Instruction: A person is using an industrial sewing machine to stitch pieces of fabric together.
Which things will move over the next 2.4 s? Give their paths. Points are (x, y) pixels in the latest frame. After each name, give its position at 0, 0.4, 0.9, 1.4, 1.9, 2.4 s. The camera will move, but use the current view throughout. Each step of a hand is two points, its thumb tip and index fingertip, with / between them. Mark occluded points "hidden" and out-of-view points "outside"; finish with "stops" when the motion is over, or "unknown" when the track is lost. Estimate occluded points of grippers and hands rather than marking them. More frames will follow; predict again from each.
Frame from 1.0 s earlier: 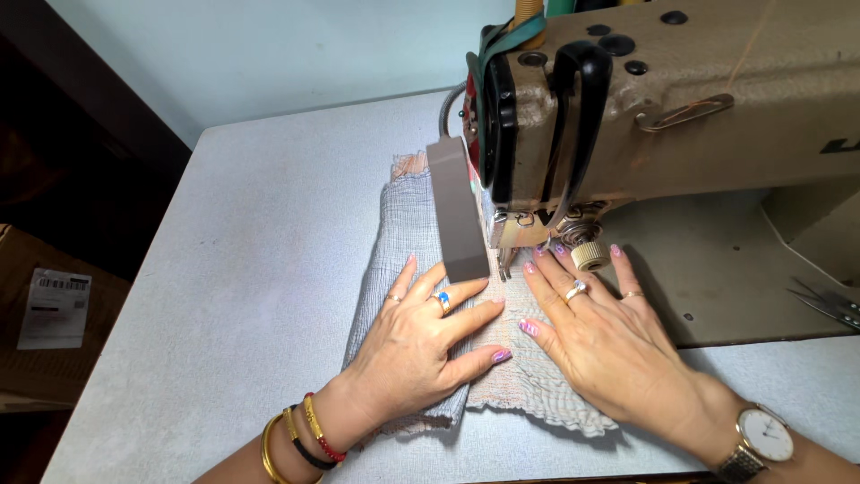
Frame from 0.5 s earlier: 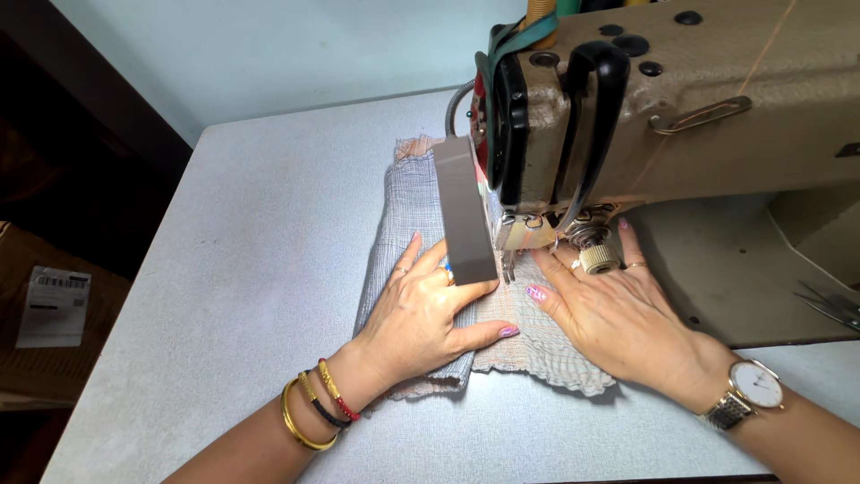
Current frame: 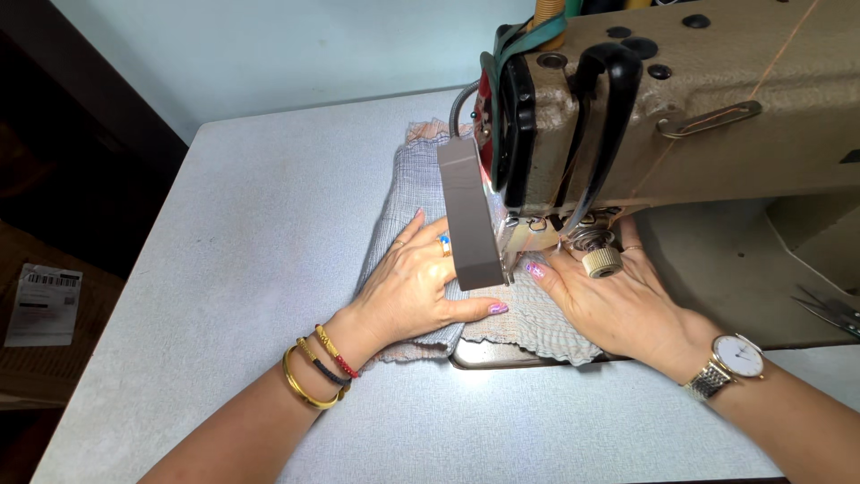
gray and pink crinkled fabric: (481, 249) (480, 230) (474, 215) (468, 202) (421, 229) (446, 376)
left hand: (496, 310)/(498, 261) (498, 291)/(490, 257) (493, 269)/(484, 241) (487, 246)/(480, 215) (467, 248)/(442, 213) (488, 399)/(429, 401)
right hand: (541, 279)/(539, 252) (533, 261)/(550, 260) (522, 234)/(536, 239) (521, 216)/(526, 220) (522, 236)/(522, 226) (511, 340)/(553, 273)

